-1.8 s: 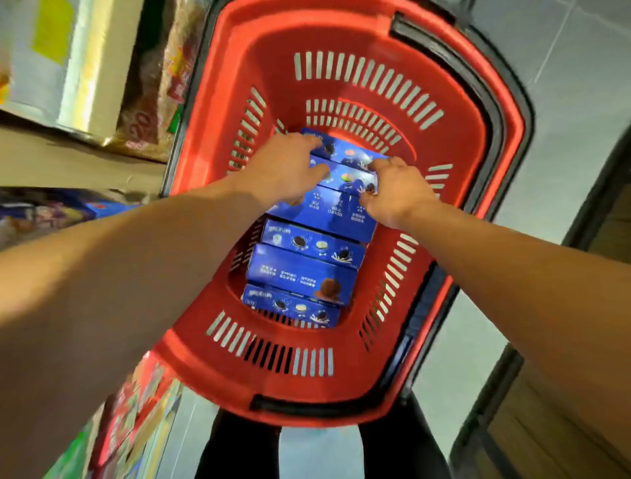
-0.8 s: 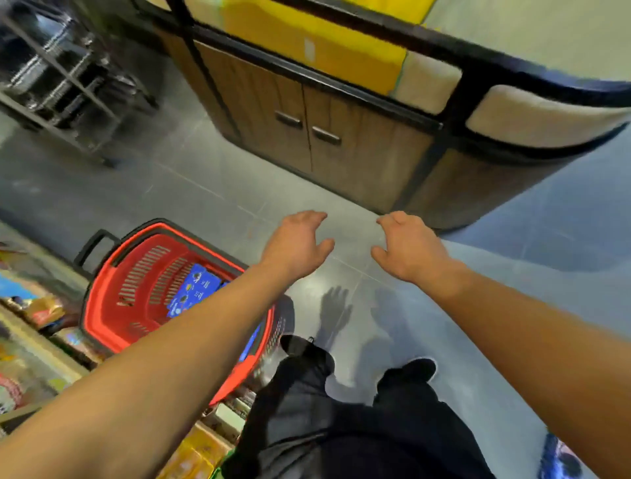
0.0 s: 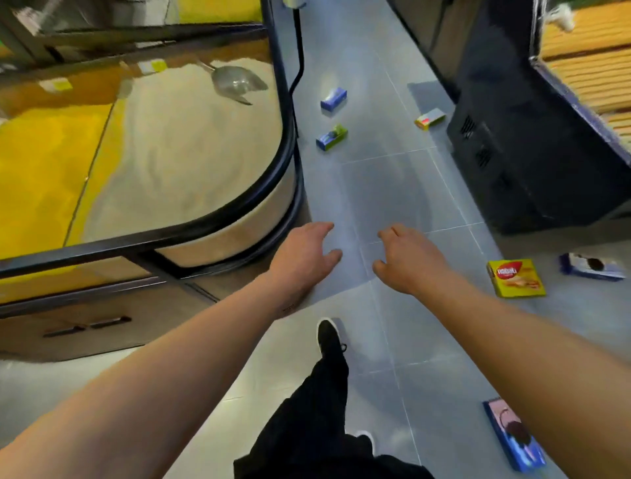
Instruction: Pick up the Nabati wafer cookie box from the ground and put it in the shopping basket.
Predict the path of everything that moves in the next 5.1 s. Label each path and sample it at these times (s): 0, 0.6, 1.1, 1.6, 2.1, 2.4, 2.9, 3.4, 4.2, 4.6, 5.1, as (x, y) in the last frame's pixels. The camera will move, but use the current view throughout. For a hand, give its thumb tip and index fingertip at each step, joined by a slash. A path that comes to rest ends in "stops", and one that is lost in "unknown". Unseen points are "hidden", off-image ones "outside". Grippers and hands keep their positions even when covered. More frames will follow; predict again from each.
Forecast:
green and blue Oreo box: (332, 137) (332, 137) (332, 137) (332, 137) (332, 137) (332, 137) (332, 137) (334, 140) (344, 71) (364, 47) (417, 54)
left hand: (339, 249)/(329, 221) (378, 114)/(371, 101) (406, 51)/(396, 44) (372, 32)/(362, 31) (357, 32)/(348, 33) (351, 61)/(340, 63) (340, 117)/(329, 115) (336, 143)/(323, 137) (353, 70)/(332, 68) (382, 42)/(357, 42) (443, 48)/(426, 46)
right hand: (375, 259)/(382, 235) (408, 118)/(413, 106) (430, 43)/(430, 35) (392, 24)/(390, 21) (373, 28)/(368, 29) (367, 56)/(360, 59) (350, 111)/(345, 110) (348, 135)/(335, 129) (359, 62)/(336, 59) (372, 34)/(346, 32) (423, 32)/(390, 45)

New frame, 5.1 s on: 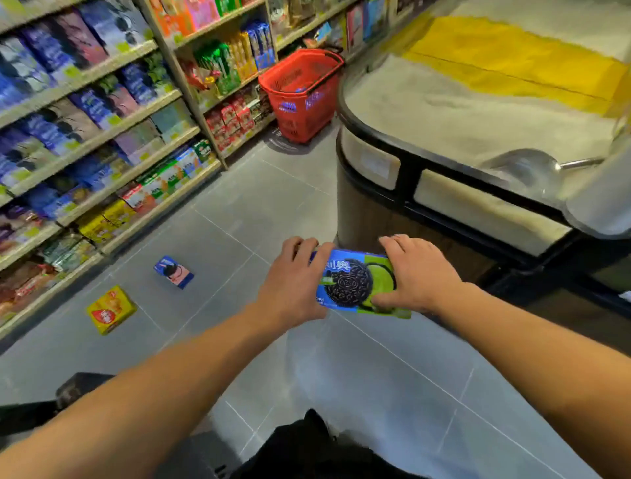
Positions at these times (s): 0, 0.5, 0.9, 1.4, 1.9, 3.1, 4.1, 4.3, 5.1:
green and blue Oreo box: (352, 281) (258, 193) (255, 111) (247, 69) (263, 28) (296, 2) (307, 71) (310, 78) (304, 66)
left hand: (325, 308)/(327, 247) (237, 203)/(221, 162) (243, 113)/(234, 90) (238, 66)/(233, 52) (253, 27)/(253, 15) (288, 8)/outside (300, 74)/(304, 70) (301, 80)/(305, 78) (298, 57)/(294, 62)
right hand: (369, 302)/(381, 240) (261, 197)/(269, 170) (266, 110)/(263, 88) (255, 64)/(256, 49) (268, 26)/(272, 14) outside (312, 71)/(313, 68) (314, 79)/(315, 78) (307, 58)/(304, 59)

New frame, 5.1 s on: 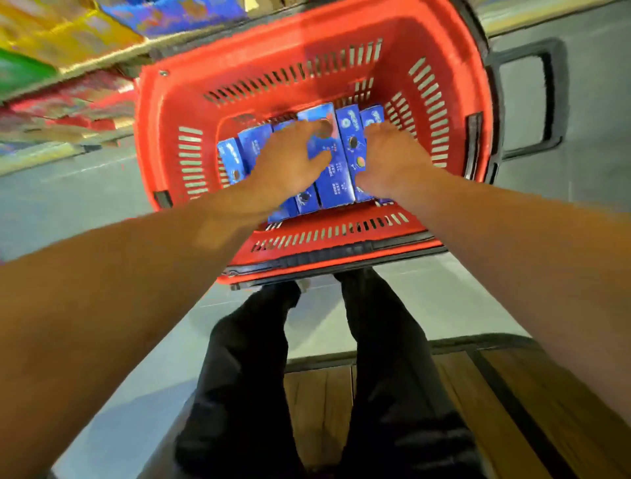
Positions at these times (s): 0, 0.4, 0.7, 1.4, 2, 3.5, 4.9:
left hand: (326, 154)/(317, 131) (95, 290)/(98, 243) outside outside outside outside outside
right hand: (361, 174)/(369, 136) (194, 250)/(184, 176) (21, 442)/outside outside outside outside outside

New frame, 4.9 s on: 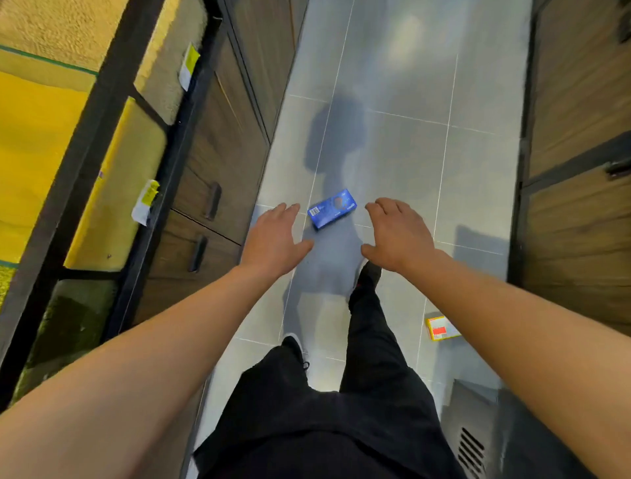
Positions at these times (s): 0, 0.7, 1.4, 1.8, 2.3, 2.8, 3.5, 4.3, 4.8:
blue Oreo box: (331, 208) (331, 208) (329, 213) (331, 209) (321, 174) (322, 237) outside outside outside
left hand: (311, 239)/(294, 204) (329, 194)/(313, 179) (326, 228)/(313, 206) (321, 225)/(313, 202) (315, 199)/(294, 168) (345, 286)/(286, 259) outside outside outside
right hand: (364, 245)/(371, 206) (360, 194)/(355, 176) (340, 216)/(328, 196) (347, 210)/(332, 194) (340, 168)/(317, 148) (356, 220)/(296, 210) outside outside outside

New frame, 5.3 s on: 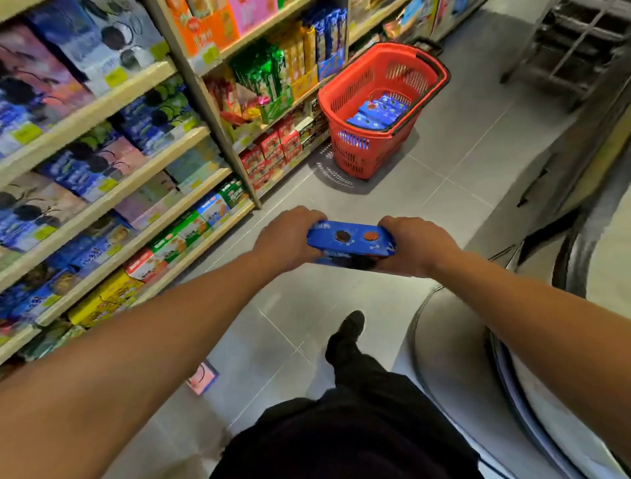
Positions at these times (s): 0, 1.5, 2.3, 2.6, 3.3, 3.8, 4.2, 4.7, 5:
blue Oreo box: (350, 244) (397, 19) (362, 115) (357, 130) (363, 128) (363, 128) hidden hidden hidden
left hand: (322, 253)/(325, 224) (382, 26)/(384, 18) (347, 113)/(355, 111) (345, 126)/(350, 124) (357, 62)/(353, 62) (348, 44)/(331, 39) (294, 86)/(267, 84) (217, 218)/(181, 227) (167, 288)/(127, 310)
right hand: (366, 263)/(380, 242) (404, 31)/(414, 30) (370, 121)/(374, 116) (365, 134)/(367, 130) (375, 67)/(379, 63) (373, 43)/(365, 36) (314, 71)/(296, 60) (230, 170)/(200, 162) (176, 230)/(144, 229)

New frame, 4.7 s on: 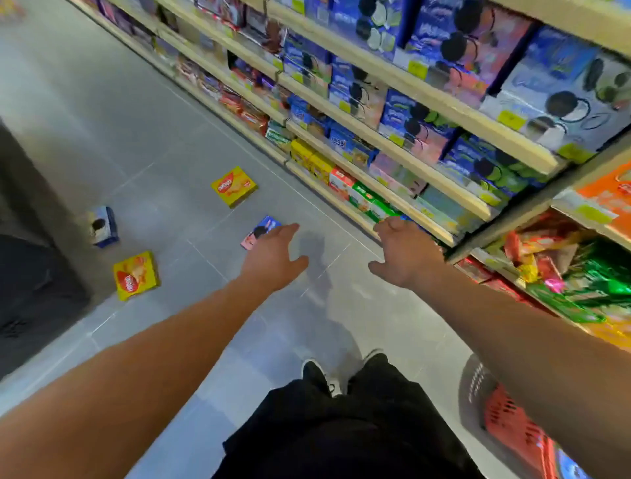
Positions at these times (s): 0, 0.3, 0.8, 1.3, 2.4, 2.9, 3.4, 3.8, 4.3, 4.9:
pink and blue Oreo box: (260, 233) (260, 233) (260, 233) (260, 233) (258, 238) (243, 216) (214, 155) (263, 146) (406, 256) outside
left hand: (306, 259)/(295, 225) (241, 225)/(225, 197) (194, 195)/(171, 180) (198, 202)/(183, 193) (256, 252)/(243, 238) (237, 231)/(225, 214) (196, 174)/(191, 144) (229, 158)/(247, 121) (361, 258)/(407, 223) outside
right hand: (367, 263)/(376, 227) (298, 219)/(301, 190) (230, 179)/(226, 163) (224, 187)/(221, 178) (270, 234)/(256, 227) (261, 213)/(244, 203) (230, 162)/(221, 134) (274, 169)/(278, 122) (406, 296)/(447, 249) outside

